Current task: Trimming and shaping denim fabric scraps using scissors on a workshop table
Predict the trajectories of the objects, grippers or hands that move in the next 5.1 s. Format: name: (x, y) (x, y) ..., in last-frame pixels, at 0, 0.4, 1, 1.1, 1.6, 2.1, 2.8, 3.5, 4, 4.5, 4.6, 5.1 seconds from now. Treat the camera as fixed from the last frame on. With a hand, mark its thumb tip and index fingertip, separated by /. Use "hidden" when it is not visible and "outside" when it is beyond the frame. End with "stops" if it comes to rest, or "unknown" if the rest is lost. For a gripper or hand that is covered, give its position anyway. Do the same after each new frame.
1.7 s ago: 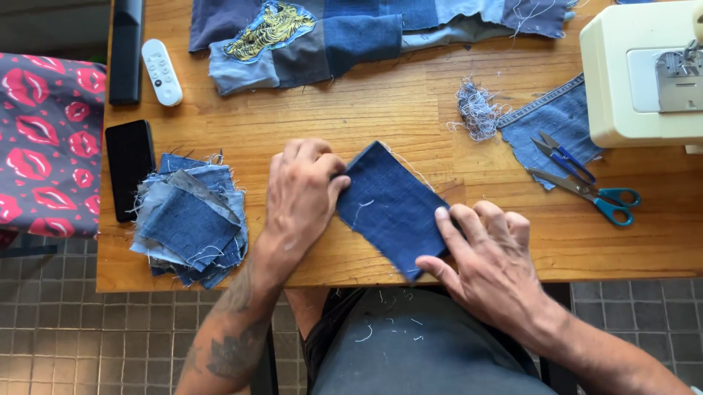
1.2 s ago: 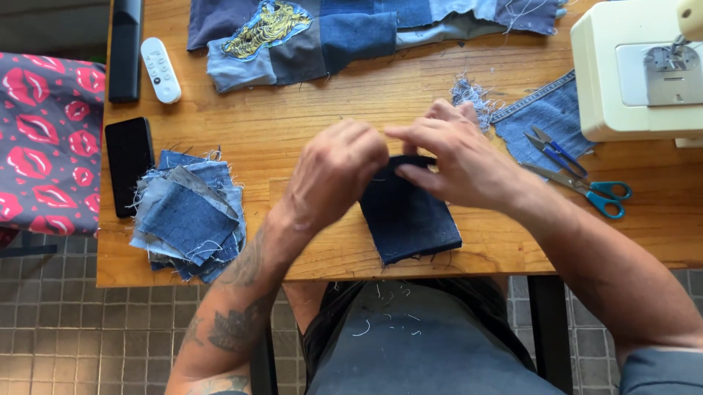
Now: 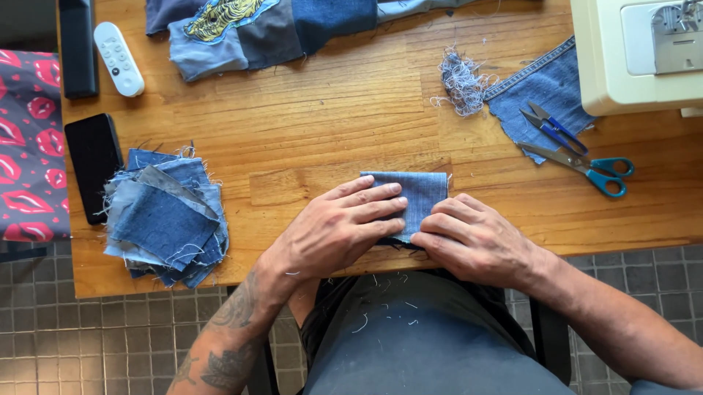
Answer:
dark blue denim piece with green edge: (406, 206) (408, 207) (409, 210) (409, 211) (406, 208) (412, 214) (408, 219) (425, 177) (381, 165) stops
teal-handled scissors: (583, 168) (583, 168) (583, 168) (583, 168) (583, 168) (583, 168) (583, 168) (583, 168) (589, 170) (587, 208) (584, 214) (497, 288)
left hand: (387, 229)/(402, 226) (379, 233)/(397, 231) (373, 238)/(388, 240) (372, 246)/(386, 242) (405, 240)/(408, 183) (405, 243)/(384, 159) (404, 247)/(381, 167) (423, 213)/(428, 181) (416, 190)/(408, 184) (412, 190)/(411, 182) (414, 191)/(413, 183) (417, 192)/(421, 186)
right hand: (422, 239)/(417, 241) (432, 251)/(418, 250) (441, 256)/(414, 254) (445, 261)/(417, 256) (406, 237)/(415, 189) (411, 247)/(452, 161) (420, 208)/(428, 195) (470, 178)/(482, 170) (609, 186)/(616, 159) (611, 236)/(609, 198) (610, 244)/(608, 202) (506, 330)/(492, 289)

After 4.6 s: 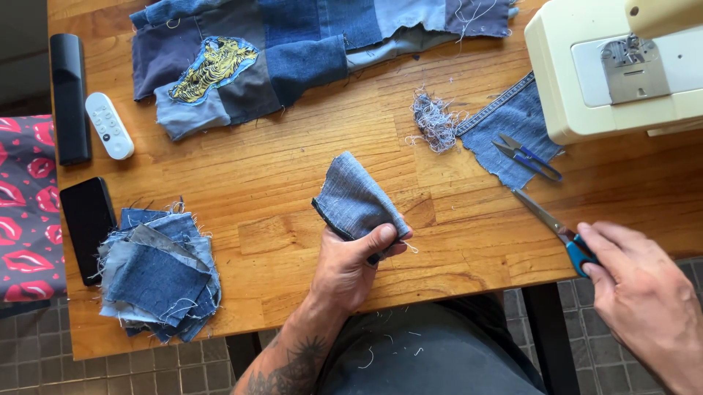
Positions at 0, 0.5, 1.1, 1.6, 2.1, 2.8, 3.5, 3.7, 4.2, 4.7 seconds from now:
dark blue denim piece with green edge: (358, 202) (354, 205) (358, 205) (374, 216) (378, 220) (387, 224) (393, 226) (396, 229) (401, 231) (405, 239)
teal-handled scissors: (565, 234) (481, 320) (458, 322) (449, 292) (450, 291) (450, 286) (449, 273) (452, 265) (454, 251) (462, 238)
left hand: (392, 230)/(392, 220) (393, 232)/(398, 224) (397, 236)/(399, 225) (417, 257)/(413, 251) (425, 264)/(414, 258) (425, 277)/(415, 257) (423, 279)/(415, 257) (424, 279)/(416, 257) (431, 285)/(421, 270) (431, 289)/(431, 274)
right hand: (592, 263)/(584, 223) (494, 364)/(476, 322) (497, 383)/(444, 339) (482, 347)/(430, 302) (479, 345)/(433, 299) (478, 339)/(435, 296) (483, 327)/(435, 280) (490, 317)/(438, 274) (494, 305)/(458, 256) (493, 289)/(467, 238)

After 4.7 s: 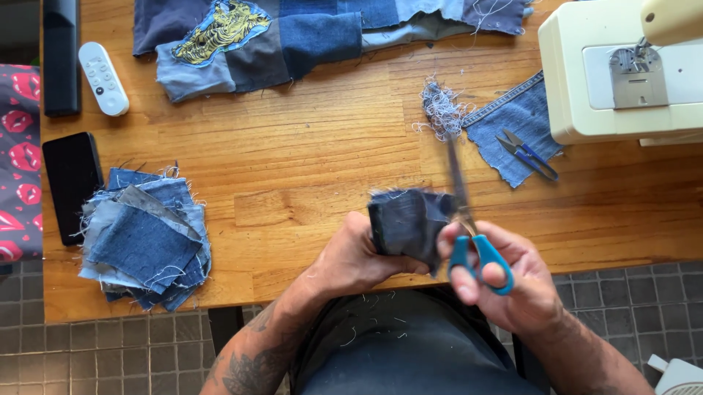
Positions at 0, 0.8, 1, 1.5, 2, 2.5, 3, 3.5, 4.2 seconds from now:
dark blue denim piece with green edge: (406, 224) (384, 208) (381, 211) (363, 223) (366, 224) (382, 241) (387, 222) (387, 212) (392, 215)
teal-handled scissors: (467, 224) (433, 224) (416, 231) (394, 232) (469, 172) stops
left hand: (428, 274)/(430, 260) (384, 211)/(364, 197) (364, 203)/(365, 206) (349, 198)/(358, 210) (359, 231)/(355, 222) (346, 240)/(365, 243) (361, 237)/(372, 222) (365, 240)/(381, 220) (349, 242)/(382, 224)
right hand: (491, 275)/(469, 226) (436, 264)/(424, 221) (416, 271)/(409, 224) (400, 274)/(388, 235) (480, 202)/(474, 165) (417, 241)/(405, 248) (417, 216)/(413, 218) (382, 239)/(384, 235) (392, 244)/(401, 245)

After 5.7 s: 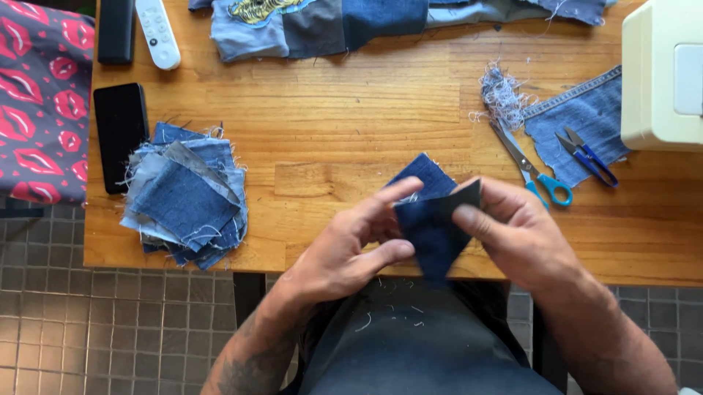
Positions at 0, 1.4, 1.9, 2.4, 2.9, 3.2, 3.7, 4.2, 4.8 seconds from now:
dark blue denim piece with green edge: (437, 228) (449, 253) (432, 248) (442, 198) (439, 200) (438, 198) (424, 192) (415, 199) (415, 199)
teal-handled scissors: (526, 168) (538, 199) (513, 256) (445, 300) (439, 272) (436, 267) (459, 263) (409, 263) (533, 193)
loose white thread: hidden hidden hidden hidden hidden hidden hidden (368, 240) (260, 151)
left hand: (410, 250)/(418, 184) (401, 245)/(395, 245) (406, 236)/(396, 237) (401, 221)/(394, 222) (411, 231)/(403, 231) (412, 237)/(404, 240) (392, 224)/(391, 228) (357, 249)/(356, 247) (378, 180)/(361, 160)
right hand: (459, 216)/(439, 202) (540, 227)/(554, 216) (515, 293)/(496, 259) (468, 347)/(433, 324) (451, 315)/(430, 287) (446, 311)/(430, 282) (467, 309)/(453, 263) (431, 275)/(429, 268) (538, 235)/(546, 203)

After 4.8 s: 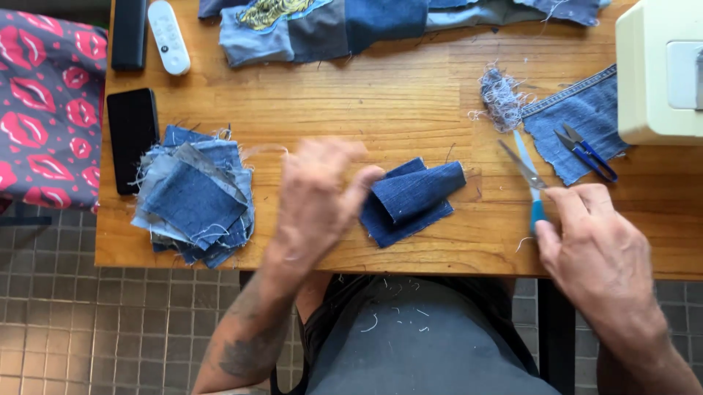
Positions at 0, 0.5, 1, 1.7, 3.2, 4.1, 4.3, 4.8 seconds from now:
dark blue denim piece with green edge: (418, 191) (447, 202) (462, 178) (429, 214) (172, 201) (179, 192) stops
dark blue denim square: (404, 214) (416, 216) (177, 189) stops
teal-handled scissors: (535, 187) (538, 185) (538, 185) (538, 185) (538, 185) (480, 217) (465, 225) (507, 166)
blue thread snips: (585, 153) (585, 153) (585, 153) (585, 153) (585, 153) (475, 174) (452, 183) (440, 204)
light blue hemmed denim strip: (573, 124) (573, 124) (573, 124) (573, 124) (573, 124) (510, 137) (479, 138) (432, 141)
tangled clump of threads: (501, 99) (501, 99) (501, 99) (501, 99) (501, 99) (452, 106) (314, 122) (314, 122)
loose white thread: (267, 150) (279, 158) stops
left hand: (383, 173)/(367, 154) (421, 208)/(403, 192) (424, 200)/(428, 175) (419, 191)/(415, 181) (163, 189)/(115, 150) (429, 220)/(422, 176) (454, 222)/(445, 166) (447, 265)/(434, 194)
right hand: (541, 227)/(548, 195) (459, 218)/(466, 196) (489, 160)/(490, 154) (436, 196)/(442, 182) (384, 241)/(373, 237) (479, 185)/(485, 171) (464, 201)/(468, 174) (487, 196)/(499, 172)

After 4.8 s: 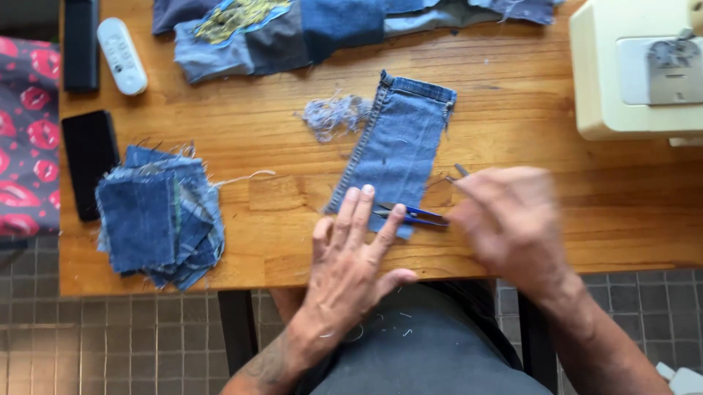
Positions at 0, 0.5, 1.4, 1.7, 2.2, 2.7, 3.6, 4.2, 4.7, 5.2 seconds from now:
dark blue denim piece with green edge: (137, 222) (137, 222) (66, 261) (385, 245) (384, 219) (387, 215) (384, 216) (350, 206) (327, 218) (326, 217)
teal-handled scissors: (467, 178) (494, 209) stops
blue thread snips: (411, 214) (456, 166) (462, 167) (462, 167) (462, 167) (462, 167) (462, 167) (450, 185) (455, 225) (456, 237)
light blue hemmed denim strip: (395, 154) (350, 192) (375, 160) (375, 160) (375, 160) (375, 160) (375, 160) (369, 180) (359, 198) (362, 202)
left hand: (419, 276)/(401, 207) (351, 245)/(348, 211) (31, 260)/(33, 260) (397, 301)/(399, 275) (373, 195)/(365, 196) (379, 200)/(356, 177) (365, 240)/(359, 186) (344, 245)/(375, 218) (371, 275)/(369, 241) (371, 253)/(360, 224)
right hand: (452, 207)/(461, 183) (406, 220)/(406, 207) (446, 218)/(441, 208) (404, 283)/(387, 259) (392, 218)/(394, 208) (405, 216)/(427, 191) (399, 265)/(399, 227) (471, 207)/(467, 189) (483, 244)/(473, 222) (443, 264)/(462, 229)

